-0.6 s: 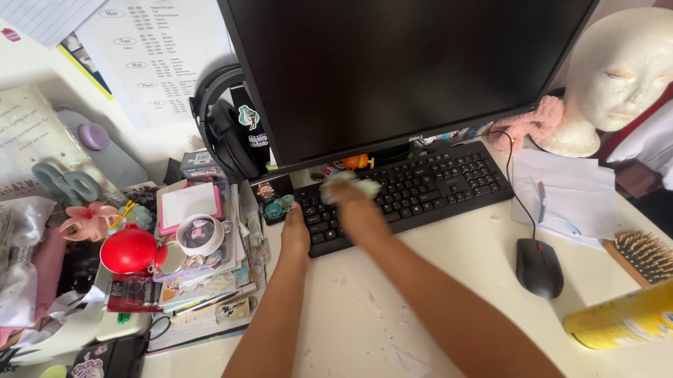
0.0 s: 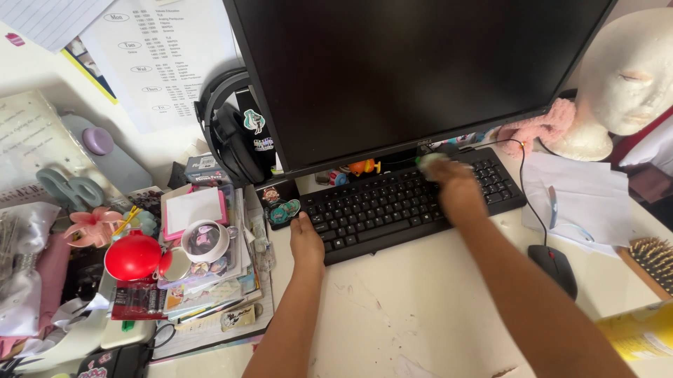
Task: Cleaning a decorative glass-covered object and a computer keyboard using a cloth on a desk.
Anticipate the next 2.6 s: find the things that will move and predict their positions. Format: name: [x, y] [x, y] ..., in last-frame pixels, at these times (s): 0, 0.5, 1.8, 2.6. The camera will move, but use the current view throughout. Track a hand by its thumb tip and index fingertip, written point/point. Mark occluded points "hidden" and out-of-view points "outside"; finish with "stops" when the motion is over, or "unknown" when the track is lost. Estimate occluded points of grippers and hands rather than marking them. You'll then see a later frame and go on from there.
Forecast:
black computer keyboard: [410, 204] [410, 206] [415, 206] [435, 174]
pale green cleaning cloth: [437, 165] [485, 172] [508, 223] [471, 188]
left hand: [301, 210]/[298, 218] [300, 212]/[297, 220] [314, 197]/[332, 202] [303, 163]/[332, 172]
right hand: [441, 181]/[433, 173] [477, 183]/[484, 171] [511, 231]/[522, 220] [482, 185]/[487, 182]

